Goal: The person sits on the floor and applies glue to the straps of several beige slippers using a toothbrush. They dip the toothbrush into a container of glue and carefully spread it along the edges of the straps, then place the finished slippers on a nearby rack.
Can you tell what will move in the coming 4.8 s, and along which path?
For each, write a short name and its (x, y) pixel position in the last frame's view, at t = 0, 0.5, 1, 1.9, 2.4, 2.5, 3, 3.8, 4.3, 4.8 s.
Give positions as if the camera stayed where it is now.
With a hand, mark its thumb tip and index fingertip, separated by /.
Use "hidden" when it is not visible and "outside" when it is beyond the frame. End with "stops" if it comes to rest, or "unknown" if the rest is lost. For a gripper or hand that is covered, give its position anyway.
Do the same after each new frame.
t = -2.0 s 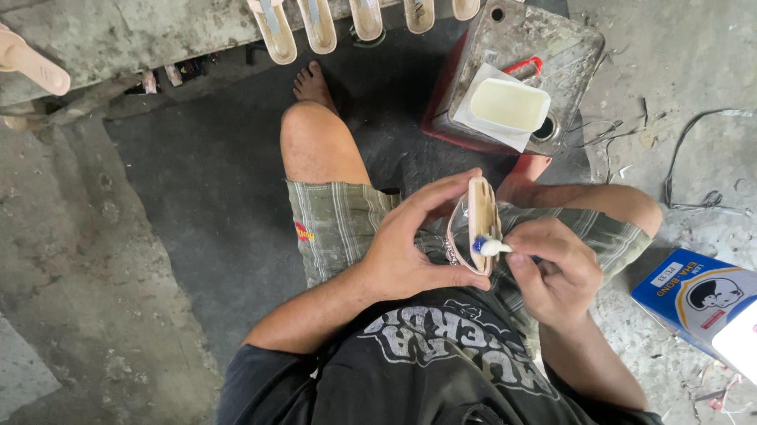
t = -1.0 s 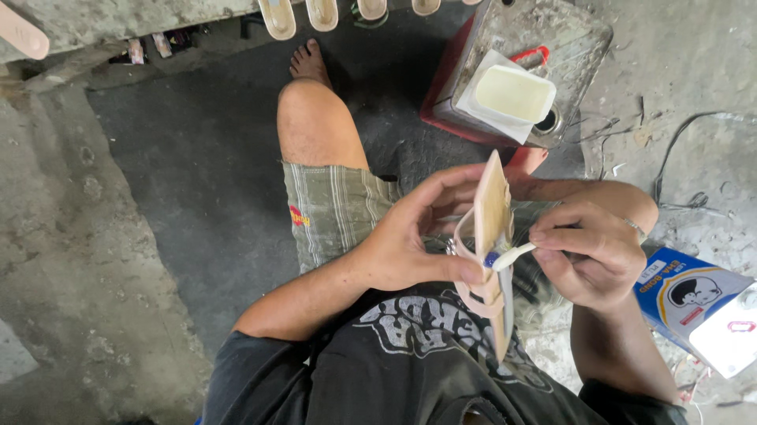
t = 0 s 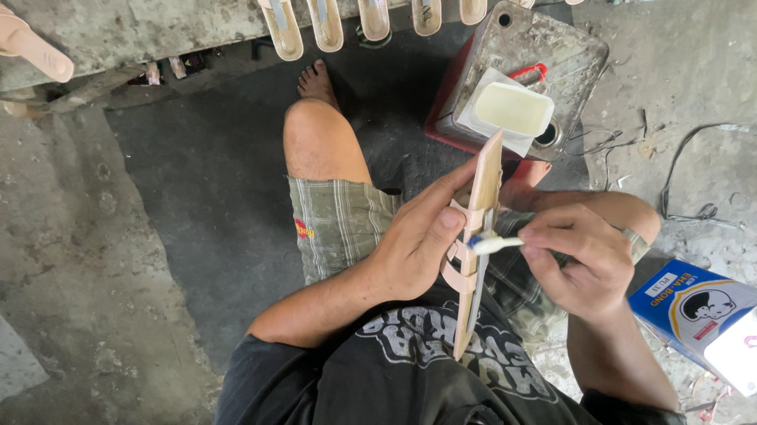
beige strappy slipper: (474, 244) (452, 255) (440, 263) (464, 240) (467, 242) (467, 242) (472, 268) (469, 254) (474, 261) (468, 248)
white and blue toothbrush: (520, 241) (501, 220) (533, 127) (500, 225) (509, 235) (510, 231) (527, 252) (509, 277) stops
left hand: (455, 212)/(474, 157) (410, 198)/(462, 174) (392, 214)/(452, 206) (447, 218)/(446, 160) (452, 216)/(448, 158) (453, 216)/(449, 158) (450, 292)/(466, 193) (454, 288)/(456, 188) (462, 300)/(465, 200) (458, 260)/(442, 170)
right hand: (528, 235)/(536, 231) (508, 223)/(514, 220) (535, 142)/(537, 134) (501, 227)/(503, 214) (513, 235)/(515, 225) (517, 233)/(519, 223) (528, 252)/(532, 246) (510, 276)/(516, 267) stops

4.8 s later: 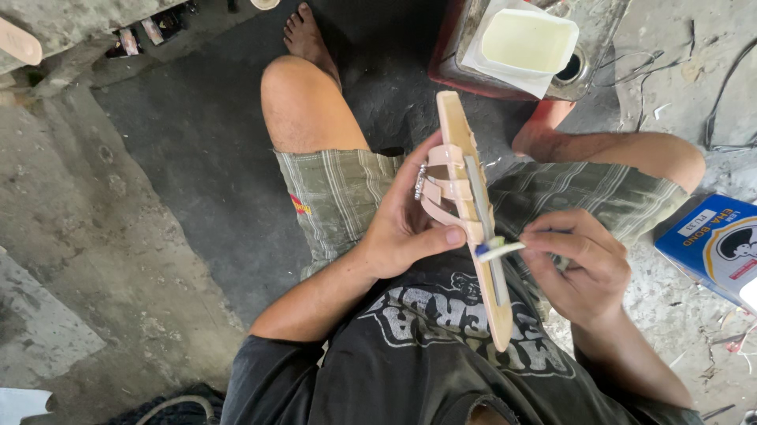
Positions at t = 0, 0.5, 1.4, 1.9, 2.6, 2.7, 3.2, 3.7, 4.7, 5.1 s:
beige strappy slipper: (472, 218) (472, 218) (459, 242) (493, 149) (419, 146) (419, 153) (445, 174) (456, 177) (472, 167) (472, 170)
white and blue toothbrush: (523, 246) (529, 248) (512, 172) (591, 224) (547, 59) (548, 64) (518, 194) (507, 216) (521, 239) (515, 246)
left hand: (460, 234)/(442, 133) (461, 238)/(445, 134) (427, 224)/(452, 157) (466, 197)/(425, 121) (440, 181)/(404, 120) (440, 179)/(403, 122) (449, 180)/(437, 185) (453, 172)/(449, 200) (469, 170)/(459, 154) (473, 177)/(462, 146)
right hand: (525, 241)/(531, 237) (534, 245)/(538, 237) (517, 194)/(521, 179) (545, 186)/(570, 188) (550, 70)/(545, 60) (556, 72)/(550, 64) (522, 204)/(520, 184) (510, 220)/(514, 210) (525, 244)/(526, 234) (517, 248)/(518, 237)

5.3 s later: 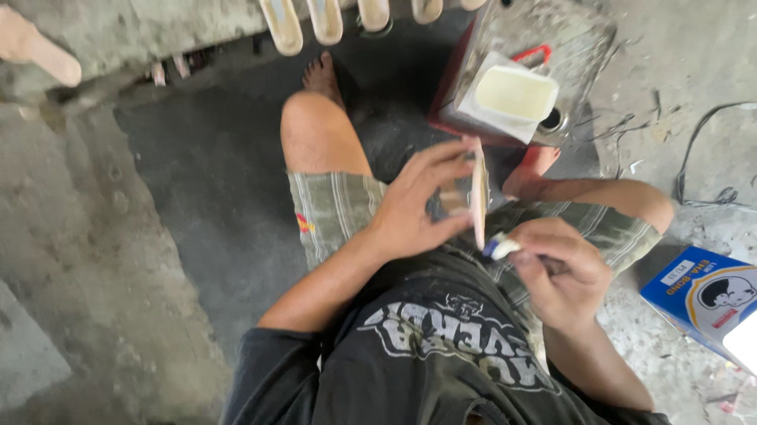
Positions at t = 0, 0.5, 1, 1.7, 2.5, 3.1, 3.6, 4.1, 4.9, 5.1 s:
beige strappy slipper: (478, 195) (470, 210) (478, 213) (493, 206) (481, 191) (456, 171) (437, 173) (463, 166) (470, 169) (470, 170)
white and blue toothbrush: (520, 249) (533, 173) (534, 189) (539, 211) (515, 236) (570, 137) (570, 128) (511, 232) (527, 234) (526, 234)
left hand: (469, 217)/(466, 166) (446, 243)/(475, 191) (455, 243)/(484, 177) (472, 229)/(491, 162) (462, 210)/(469, 137) (434, 170)/(443, 129) (409, 188)/(422, 145) (458, 234)/(447, 137) (467, 232)/(456, 136) (467, 233)/(455, 137)
right hand: (521, 250)/(525, 238) (532, 178)/(540, 165) (538, 190)/(542, 184) (540, 212)/(548, 210) (518, 234)/(524, 232) (575, 145)/(579, 137) (567, 134)/(567, 128) (515, 237)/(514, 225) (534, 233)/(534, 225) (531, 233)/(533, 226)

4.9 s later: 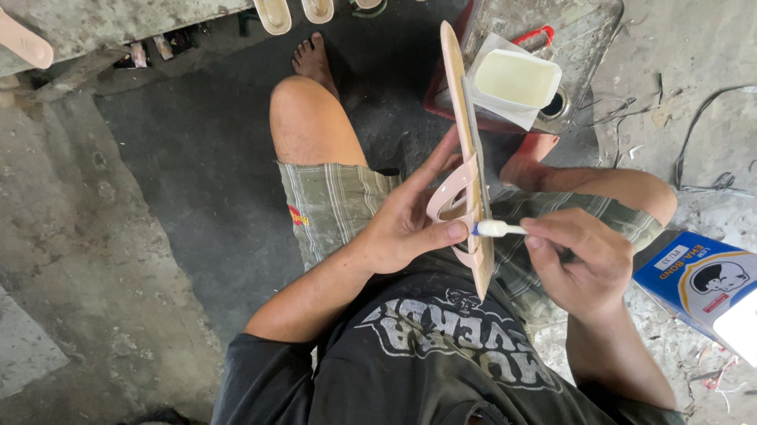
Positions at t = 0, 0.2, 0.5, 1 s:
beige strappy slipper: (468, 165) (468, 166) (469, 167) (434, 174)
white and blue toothbrush: (525, 230) (524, 231) (523, 241) (554, 179)
left hand: (464, 231)/(454, 129) (464, 232)/(453, 130) (462, 229)/(455, 128) (462, 252)/(417, 131)
right hand: (532, 229)/(532, 222) (530, 229)/(532, 223) (527, 238)/(528, 231) (548, 198)/(523, 172)

